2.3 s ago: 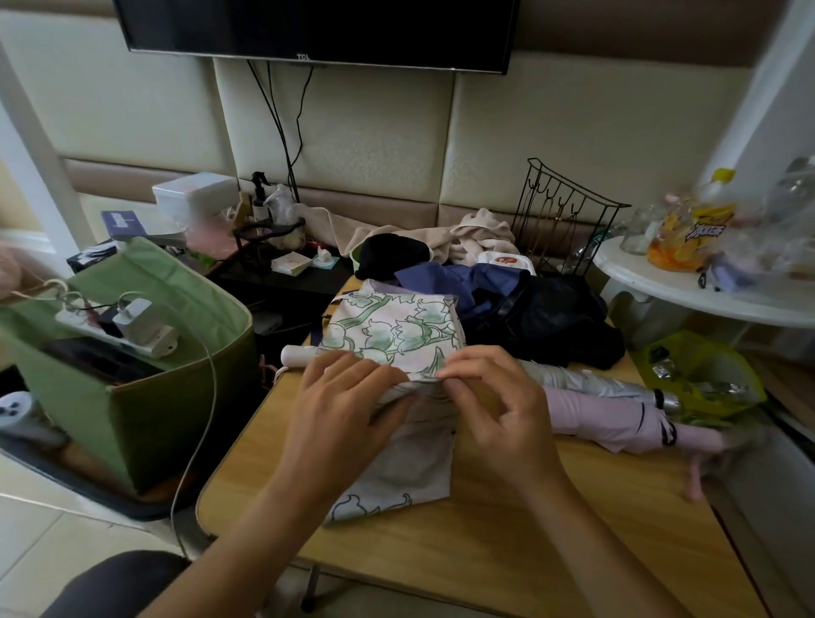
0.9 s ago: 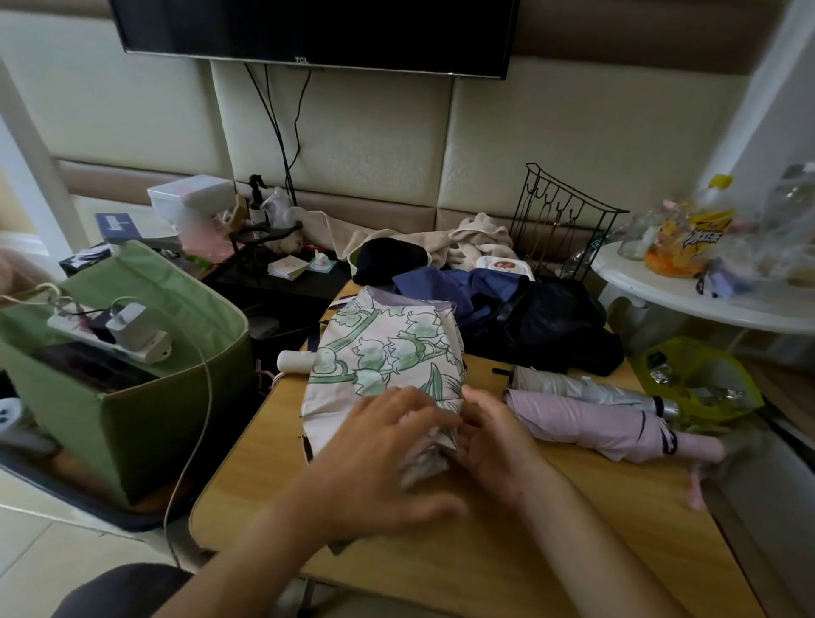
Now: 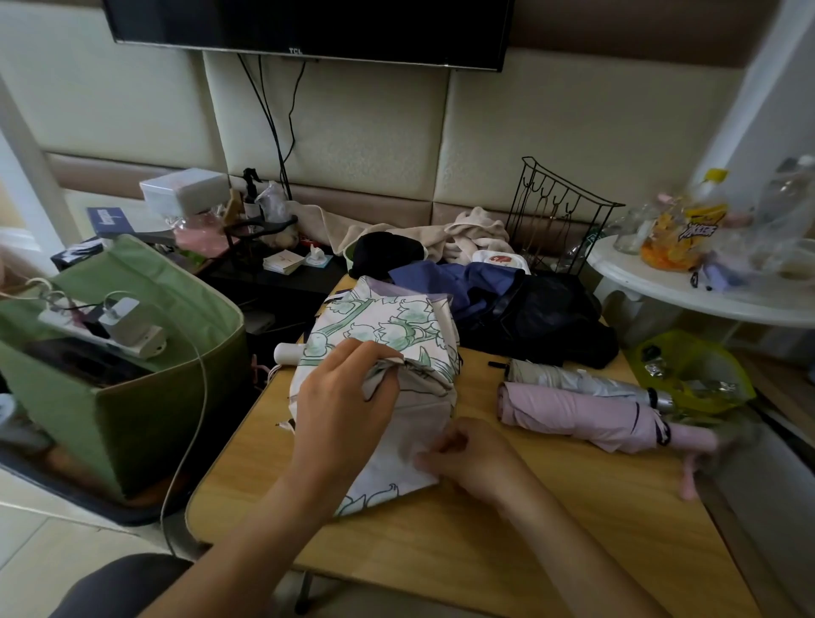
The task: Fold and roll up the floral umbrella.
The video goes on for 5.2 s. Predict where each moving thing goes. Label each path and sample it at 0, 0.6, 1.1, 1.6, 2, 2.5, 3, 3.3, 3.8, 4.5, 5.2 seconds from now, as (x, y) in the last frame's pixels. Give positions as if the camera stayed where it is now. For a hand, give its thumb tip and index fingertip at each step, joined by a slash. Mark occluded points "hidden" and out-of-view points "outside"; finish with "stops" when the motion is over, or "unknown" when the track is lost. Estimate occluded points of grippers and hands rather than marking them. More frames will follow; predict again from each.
white floral folding umbrella: (379, 380) (386, 377) (386, 380) (386, 361) (383, 358) (385, 356) (385, 357) (386, 364) (385, 388) stops
left hand: (387, 370)/(394, 359) (371, 349)/(377, 338) (384, 359)/(390, 347) (418, 396)/(412, 373) (383, 388)/(385, 381) (384, 381)/(383, 379) (380, 418)/(379, 408) (383, 437)/(380, 433) (365, 426)/(382, 421) (368, 431)/(379, 403) (329, 470)/(350, 414)
right hand: (412, 458)/(432, 455) (414, 444)/(437, 466) (418, 444)/(424, 447) (439, 392)/(441, 412) (433, 404)/(419, 387) (429, 392)/(430, 388) (427, 414)/(432, 408) (435, 434)/(423, 419) (447, 429)/(422, 424) (422, 442)/(429, 442) (426, 486)/(428, 406)

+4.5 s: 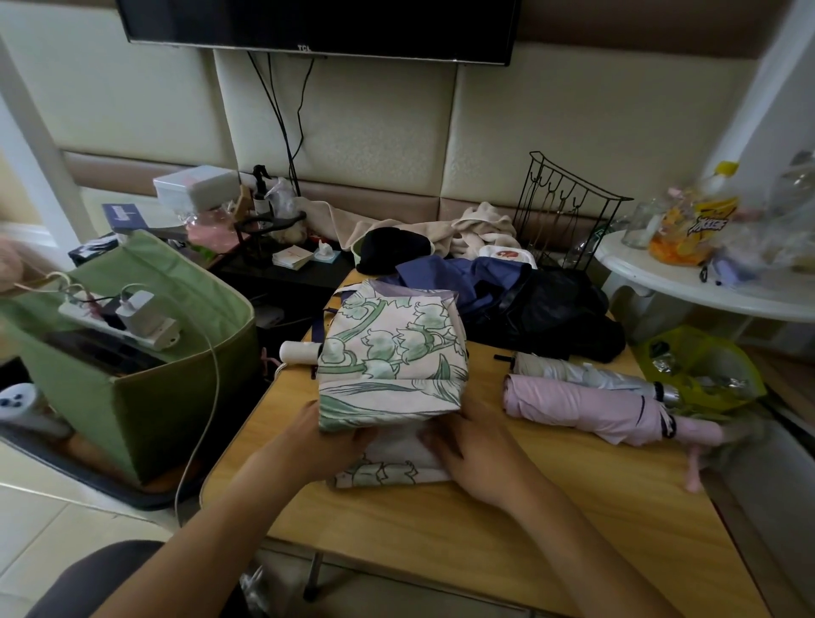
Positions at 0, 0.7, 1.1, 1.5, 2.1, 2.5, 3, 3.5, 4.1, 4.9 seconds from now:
left hand: (375, 420)/(386, 393) (337, 457)/(358, 404) (338, 492)/(336, 399) (331, 485)/(337, 389) (373, 415)/(386, 413) (384, 470)/(378, 398) (386, 463)/(394, 399) (380, 454)/(386, 394) (301, 359)/(331, 395) (385, 445)/(380, 386)
right hand: (427, 431)/(435, 432) (432, 474)/(434, 397) (453, 464)/(440, 411) (419, 426)/(419, 405) (404, 452)/(413, 392) (419, 439)/(418, 398) (427, 448)/(420, 403) (444, 397)/(457, 351) (427, 421)/(416, 439) (407, 450)/(407, 391)

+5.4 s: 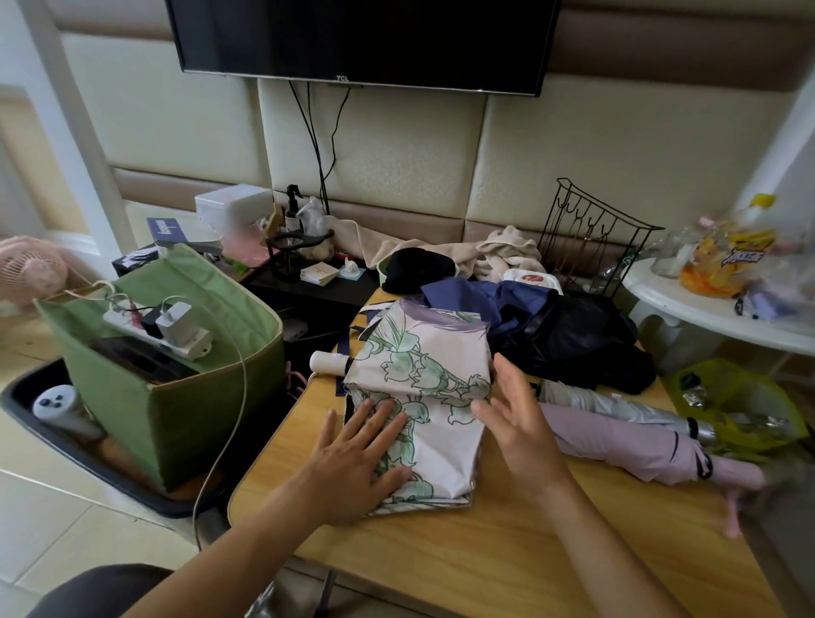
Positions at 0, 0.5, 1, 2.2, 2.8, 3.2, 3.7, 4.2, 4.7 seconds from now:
left hand: (409, 465)/(405, 406) (411, 465)/(389, 459) (326, 379)/(344, 391) (325, 389)/(347, 438) (355, 358)/(372, 392) (372, 405)/(372, 404) (370, 391)/(370, 394) (366, 402)/(372, 397) (359, 402)/(363, 389)
right hand: (470, 403)/(484, 354) (466, 427)/(451, 423) (463, 437)/(472, 394) (491, 392)/(488, 383) (502, 397)/(498, 413) (470, 413)/(484, 415) (468, 417)/(462, 426) (483, 387)/(472, 394) (477, 391)/(483, 372)

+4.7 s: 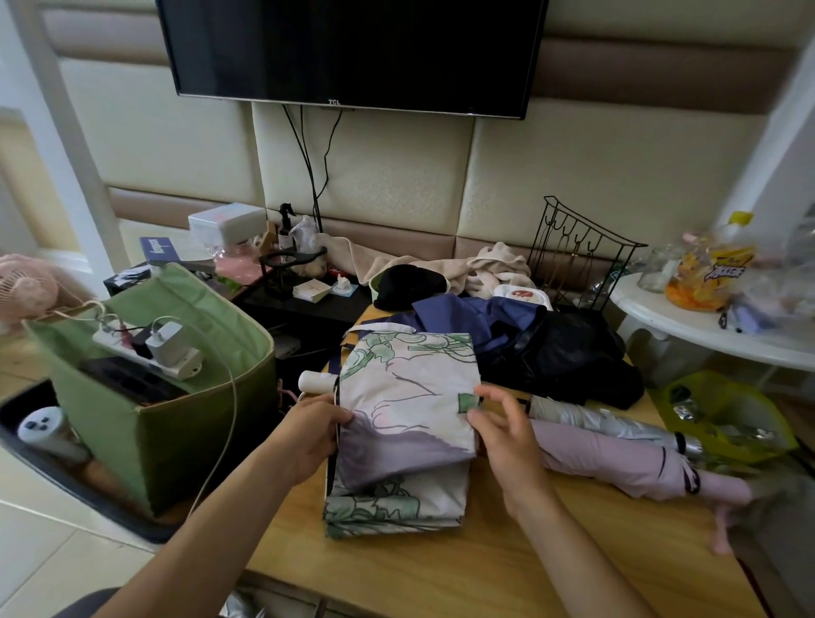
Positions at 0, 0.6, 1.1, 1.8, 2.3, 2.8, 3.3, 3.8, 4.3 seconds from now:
left hand: (349, 421)/(353, 407) (367, 403)/(369, 400) (410, 471)/(416, 415) (404, 471)/(419, 426) (406, 472)/(417, 426) (406, 470)/(416, 426) (369, 391)/(393, 406) (358, 391)/(338, 382) (370, 413)/(362, 433)
right hand: (466, 409)/(472, 389) (453, 442)/(455, 397) (454, 478)/(453, 406) (460, 464)/(457, 414) (474, 423)/(472, 412) (458, 345)/(463, 345) (457, 421)/(448, 414) (444, 471)/(448, 467) (451, 465)/(454, 464)

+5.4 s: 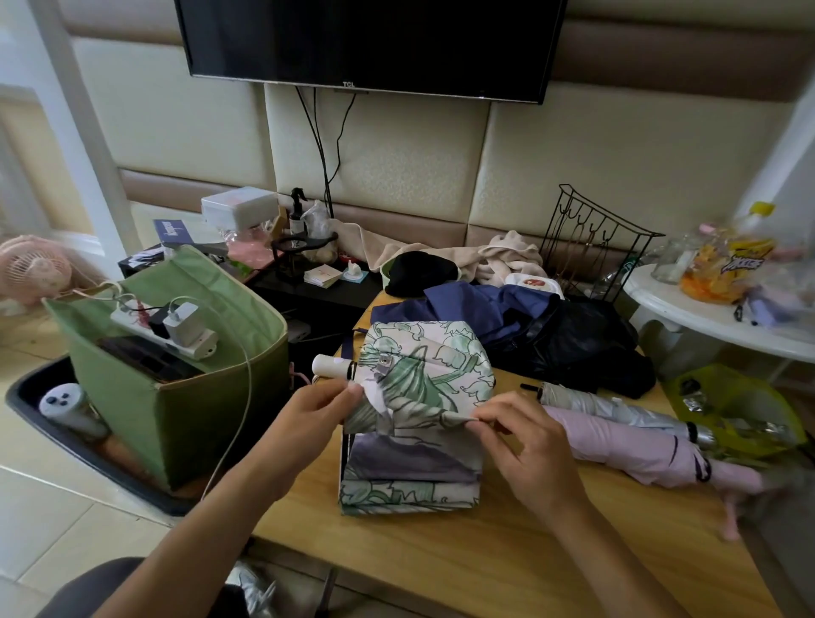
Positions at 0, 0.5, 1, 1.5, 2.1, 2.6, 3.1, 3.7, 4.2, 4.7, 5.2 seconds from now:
left hand: (361, 384)/(374, 400) (372, 392)/(369, 350) (372, 375)/(373, 368) (364, 375)/(361, 373) (368, 378)/(364, 374) (364, 376)/(362, 371) (364, 371)/(360, 368) (363, 391)/(364, 412) (380, 388)/(381, 400) (375, 372)/(379, 376) (355, 547)/(378, 538)
right hand: (473, 420)/(474, 418) (472, 417)/(481, 384) (466, 399)/(471, 388) (468, 403)/(490, 376) (481, 396)/(483, 375) (468, 401)/(473, 395) (485, 385)/(484, 385) (472, 398)/(470, 395) (470, 406)/(469, 406) (465, 410)/(467, 412) (459, 443)/(459, 444)

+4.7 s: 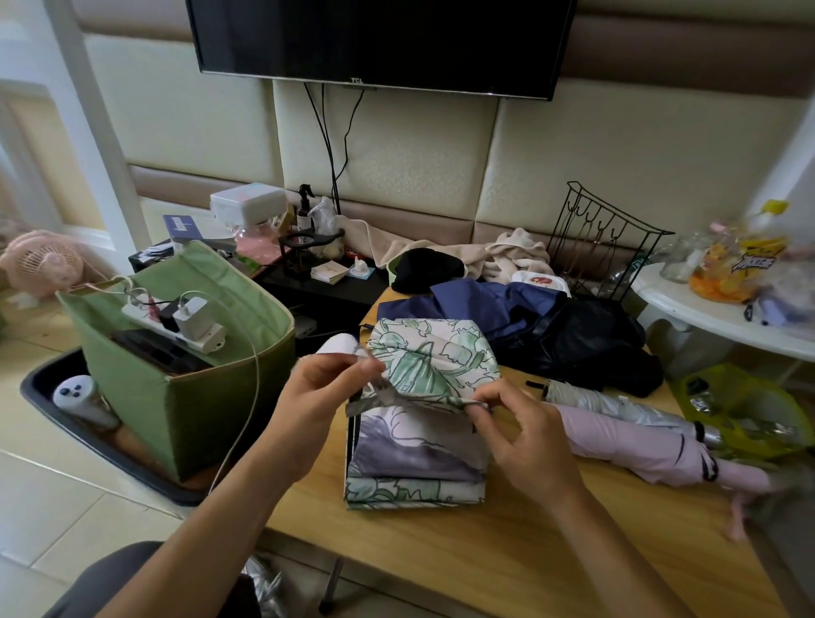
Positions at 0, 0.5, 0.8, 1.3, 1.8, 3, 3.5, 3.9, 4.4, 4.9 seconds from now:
left hand: (382, 366)/(386, 371) (361, 537)/(384, 529) (346, 577)/(386, 584) (408, 432)/(423, 397) (416, 468)/(420, 409) (366, 350)/(399, 380) (388, 386)/(390, 382) (413, 400)/(407, 393) (426, 446)/(414, 422) (400, 405)/(400, 413)
right hand: (471, 406)/(472, 408) (464, 438)/(465, 439) (464, 469)/(469, 469) (464, 481)/(471, 479) (449, 463)/(458, 474) (473, 432)/(466, 425) (475, 454)/(454, 444) (472, 459)/(449, 450) (472, 363)/(489, 333) (466, 388)/(473, 367)

